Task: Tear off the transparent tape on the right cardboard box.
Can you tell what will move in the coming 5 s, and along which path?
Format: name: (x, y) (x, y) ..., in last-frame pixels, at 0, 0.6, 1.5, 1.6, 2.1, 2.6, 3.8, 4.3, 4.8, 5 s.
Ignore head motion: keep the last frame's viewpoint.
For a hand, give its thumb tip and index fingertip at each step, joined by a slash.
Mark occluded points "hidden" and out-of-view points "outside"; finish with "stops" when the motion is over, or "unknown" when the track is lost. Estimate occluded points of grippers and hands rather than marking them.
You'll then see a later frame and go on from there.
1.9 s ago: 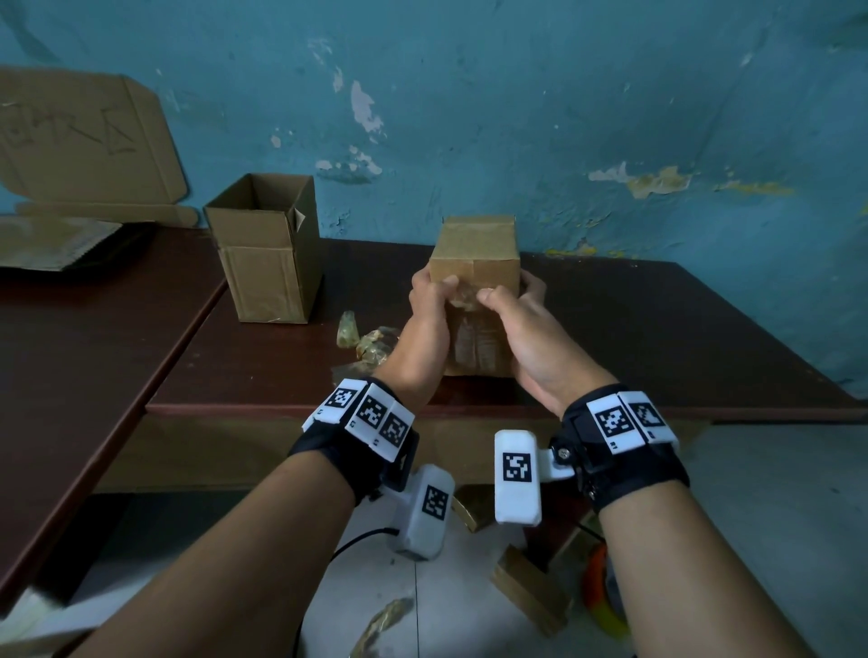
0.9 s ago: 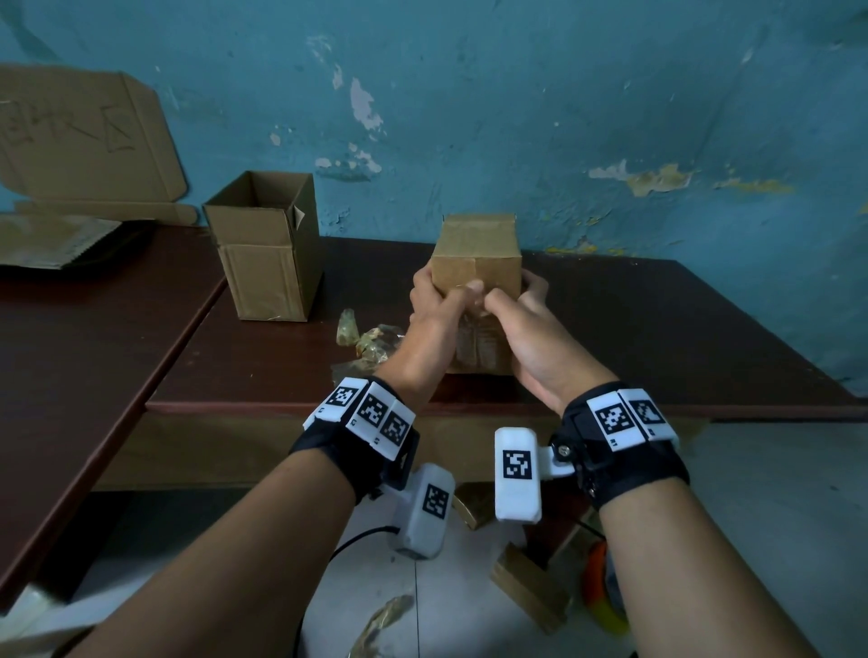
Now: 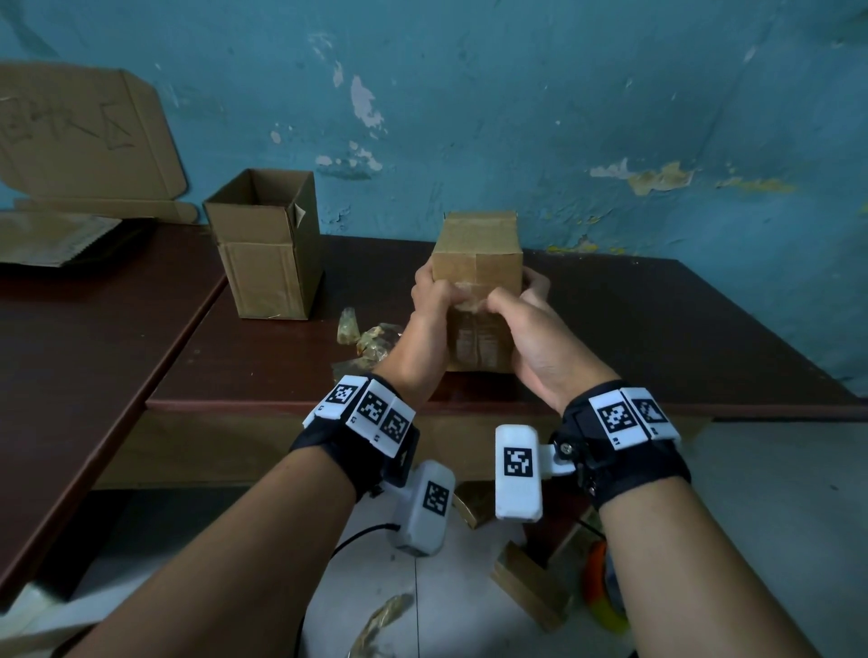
strip of transparent tape: (471, 301) (476, 305) (483, 306) (486, 305) (491, 278) (488, 268) (484, 273) (471, 265) (486, 272) (491, 279)
left hand: (471, 287)/(468, 268) (471, 291)/(457, 258) (513, 315)/(462, 253) (518, 309)/(463, 248) (492, 299)/(439, 226) (469, 250)/(457, 239) (475, 270)/(443, 255) (489, 264)/(455, 243) (467, 259)/(452, 247) (477, 267)/(456, 244)
right hand: (474, 300)/(503, 268) (471, 280)/(487, 271) (484, 312)/(502, 271) (483, 312)/(499, 272) (471, 287)/(479, 262) (478, 268)/(490, 248) (481, 269)/(499, 237) (488, 249)/(507, 235) (480, 268)/(509, 238) (488, 267)/(507, 246)

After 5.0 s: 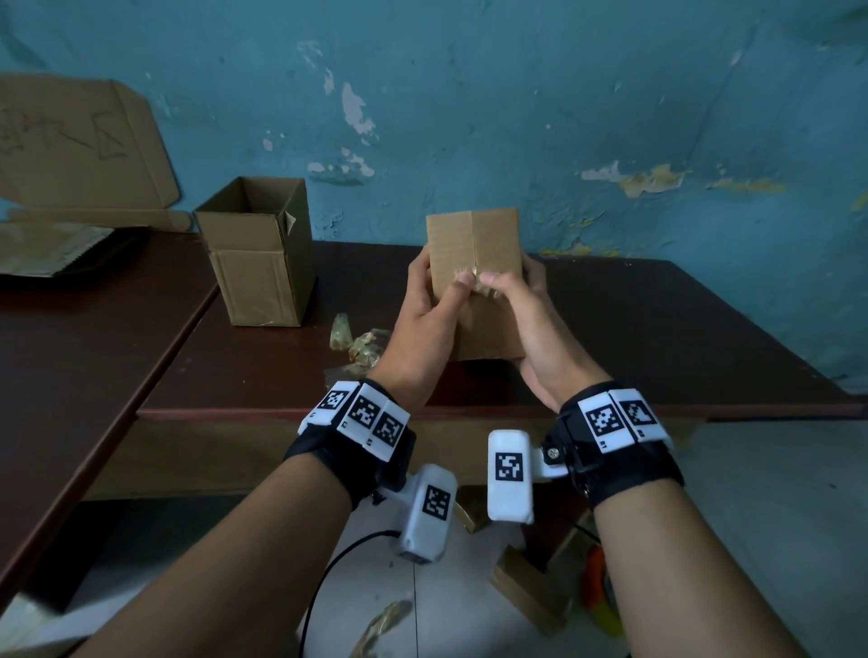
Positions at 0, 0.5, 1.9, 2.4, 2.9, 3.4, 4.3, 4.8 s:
strip of transparent tape: (481, 284) (477, 283) (476, 296) (489, 301) (482, 301) (477, 297) (480, 311) (489, 321)
left hand: (466, 272)/(446, 249) (464, 273)/(453, 251) (457, 289)/(459, 261) (474, 287)/(457, 246) (479, 299)/(452, 246) (480, 301)/(455, 250) (468, 299)/(457, 257) (476, 307)/(457, 248)
right hand: (478, 272)/(498, 250) (469, 278)/(495, 255) (469, 286)/(501, 248) (486, 287)/(483, 251) (482, 288)/(496, 249) (474, 285)/(495, 252) (469, 303)/(499, 257) (481, 295)/(491, 258)

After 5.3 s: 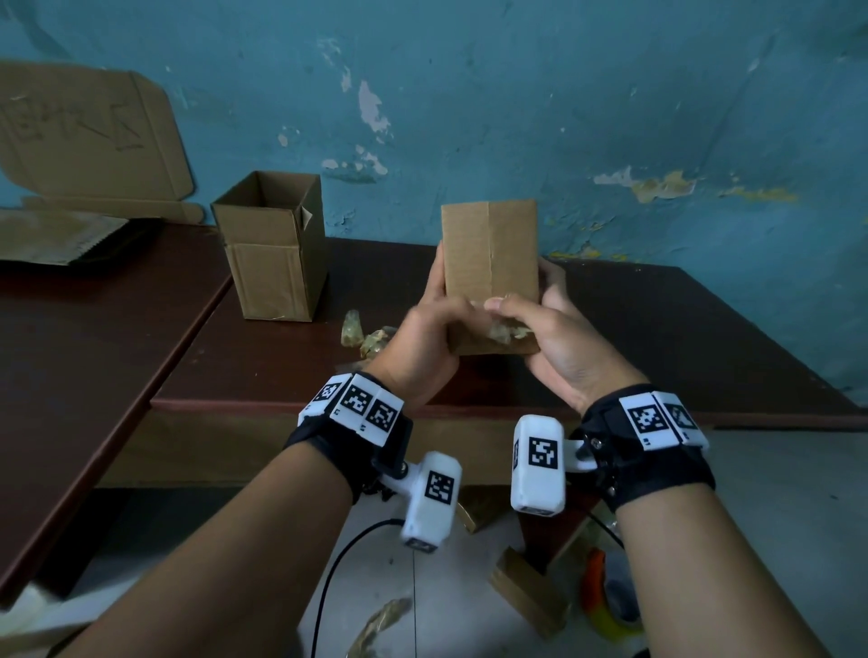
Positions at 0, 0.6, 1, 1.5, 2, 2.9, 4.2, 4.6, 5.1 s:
small closed cardboard box: (491, 275) (494, 268) (492, 266) (493, 264) (479, 250) (483, 253) (484, 245) stops
strip of transparent tape: (505, 331) (499, 319) (495, 326) (486, 328) (474, 292) (486, 293) (478, 305) (486, 310) (482, 304)
left hand: (482, 319)/(489, 257) (485, 297)/(463, 247) (490, 309)/(467, 238) (472, 321)/(469, 240) (471, 267)/(456, 229) (478, 272)/(458, 241) (472, 301)/(473, 243) (475, 296)/(464, 240) (468, 306)/(465, 241)
right hand: (485, 304)/(511, 258) (499, 288)/(488, 267) (485, 304)/(507, 263) (488, 313)/(500, 267) (475, 249)/(495, 244) (492, 261)/(500, 260) (484, 288)/(498, 262) (497, 300)/(501, 263) (483, 275)/(496, 258)

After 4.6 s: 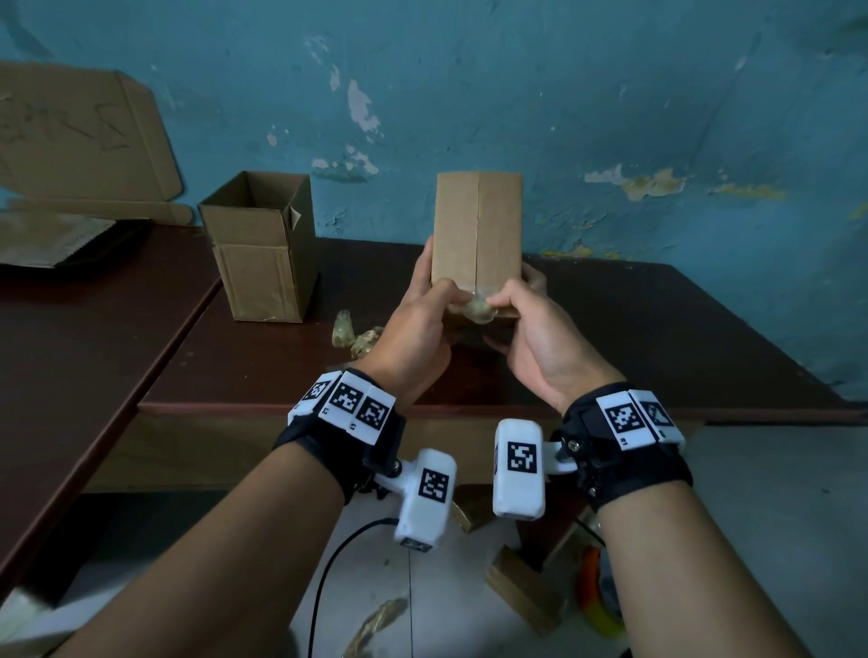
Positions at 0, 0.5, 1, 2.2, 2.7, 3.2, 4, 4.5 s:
small closed cardboard box: (477, 246) (475, 244) (480, 245) (476, 245) (476, 249) (476, 280) (498, 270) (511, 274)
strip of transparent tape: (477, 309) (473, 303) (477, 313) (472, 322) (476, 317) (476, 276) (477, 272) (485, 277)
left hand: (465, 296)/(455, 240) (459, 306)/(456, 241) (471, 296)/(455, 241) (466, 309)/(458, 244) (478, 311)/(470, 244) (457, 244)/(456, 268) (486, 286)/(481, 274) (480, 281)/(461, 298)
right hand: (487, 299)/(492, 262) (473, 274)/(487, 257) (485, 307)/(495, 260) (478, 317)/(496, 262) (479, 267)/(492, 255) (485, 239)/(494, 287) (485, 254)/(509, 275) (495, 254)/(516, 282)

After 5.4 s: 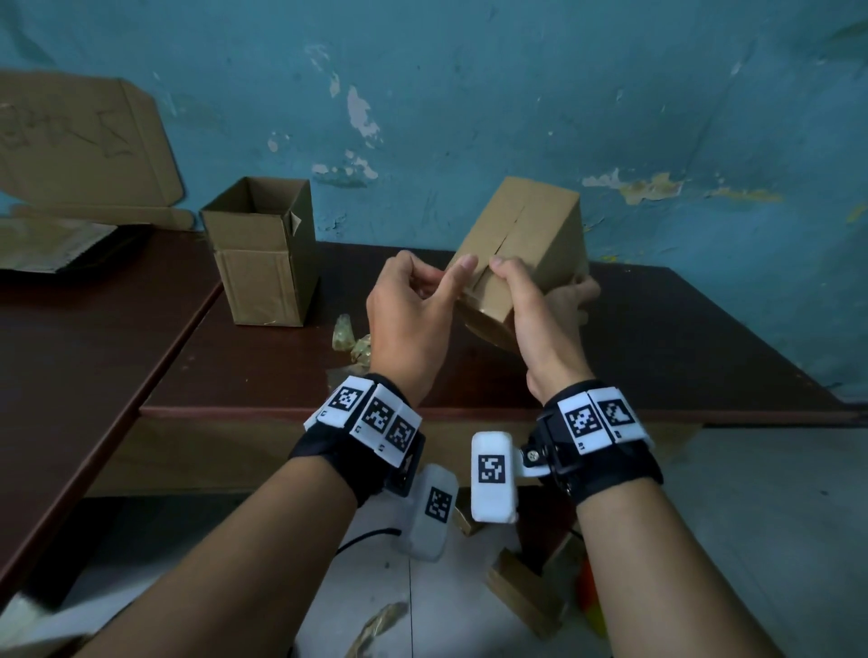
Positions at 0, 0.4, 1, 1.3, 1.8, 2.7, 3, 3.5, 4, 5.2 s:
small closed cardboard box: (523, 262) (525, 266) (531, 263) (502, 265) (494, 271) (478, 274) (478, 273) (472, 279) (470, 286) (473, 290)
strip of transparent tape: (464, 286) (468, 280) (484, 289) (483, 275) (491, 293) (463, 282) (466, 279) (462, 280) (463, 288) (470, 316)
left hand: (466, 255)/(441, 289) (480, 272)/(455, 292) (477, 244)/(469, 314) (466, 245)/(446, 260) (501, 293)/(443, 242) (479, 275)/(433, 242) (488, 275)/(429, 225) (472, 268)/(422, 217) (459, 280)/(425, 231) (466, 287)/(429, 233)
right hand: (498, 260)/(569, 276) (509, 256)/(569, 276) (510, 248)/(557, 279) (506, 231)/(497, 258) (516, 248)/(490, 267) (477, 255)/(503, 254) (486, 248)/(496, 246) (480, 258)/(496, 254) (474, 262)/(466, 262) (472, 294)/(475, 296)

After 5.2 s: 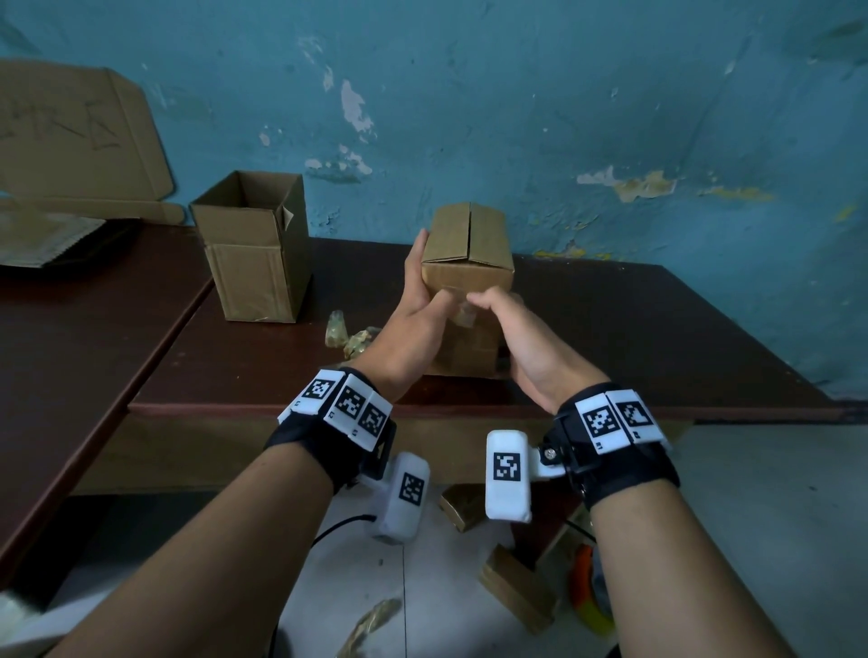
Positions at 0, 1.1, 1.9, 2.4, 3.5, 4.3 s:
small closed cardboard box: (467, 286) (475, 285) (484, 288) (485, 287) (479, 281) (479, 281)
strip of transparent tape: (464, 312) (471, 324) (469, 329) (459, 334) (422, 277) (405, 269)
left hand: (460, 283)/(423, 228) (456, 312)/(428, 236) (469, 318)/(433, 239) (467, 332)/(435, 243) (440, 290)/(413, 235) (408, 260)/(410, 255)
right hand: (466, 291)/(469, 293) (473, 257)/(487, 288) (485, 257)/(488, 289) (486, 253)/(492, 291) (496, 252)/(517, 220) (406, 273)/(401, 265)

